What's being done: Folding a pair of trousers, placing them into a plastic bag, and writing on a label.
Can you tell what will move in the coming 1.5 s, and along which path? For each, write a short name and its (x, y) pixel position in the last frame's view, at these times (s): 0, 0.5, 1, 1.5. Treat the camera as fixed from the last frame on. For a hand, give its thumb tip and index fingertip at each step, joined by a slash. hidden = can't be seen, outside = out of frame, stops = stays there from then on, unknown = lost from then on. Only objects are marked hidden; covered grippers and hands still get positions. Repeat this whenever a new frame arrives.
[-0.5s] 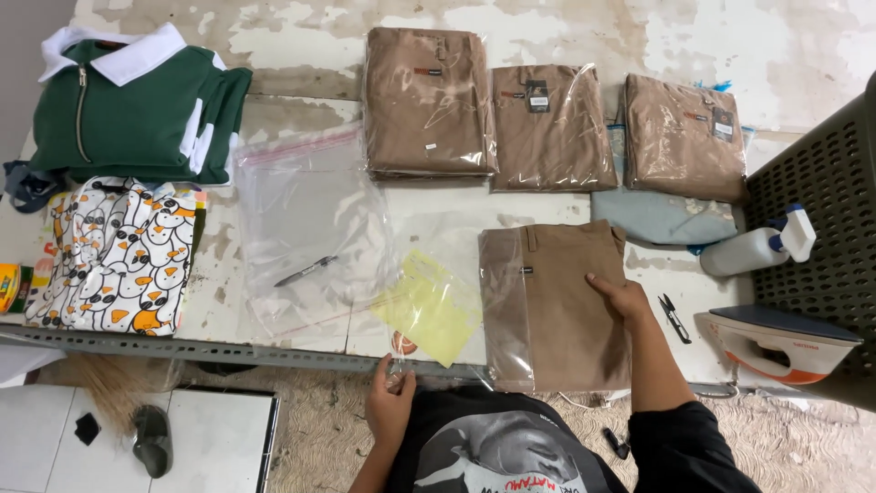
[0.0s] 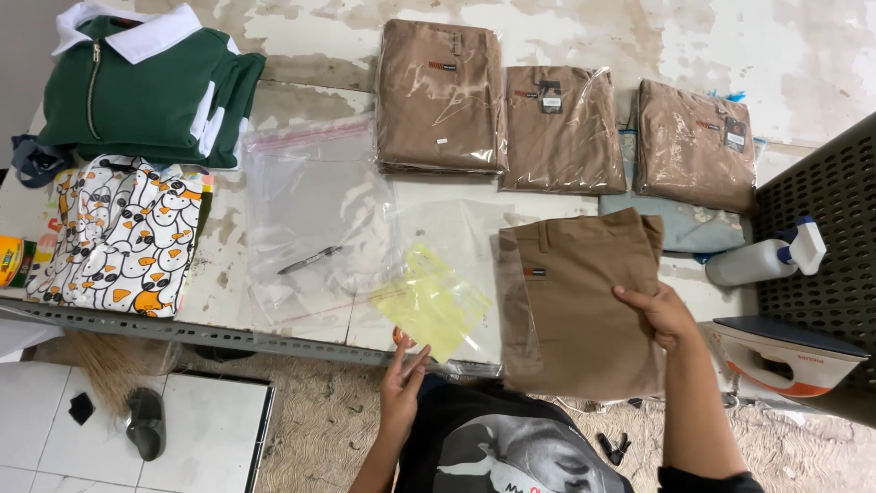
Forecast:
folded brown trousers: (580, 304) (625, 360) (612, 384) (604, 385)
clear plastic bag: (445, 290) (451, 287) (462, 284) (414, 279)
left hand: (423, 366)/(404, 336) (417, 364)/(393, 337) (433, 306)/(432, 289) (347, 284)/(346, 285)
right hand: (616, 292)/(619, 285) (682, 368)/(682, 368) (658, 397)/(654, 392) (649, 391)/(646, 389)

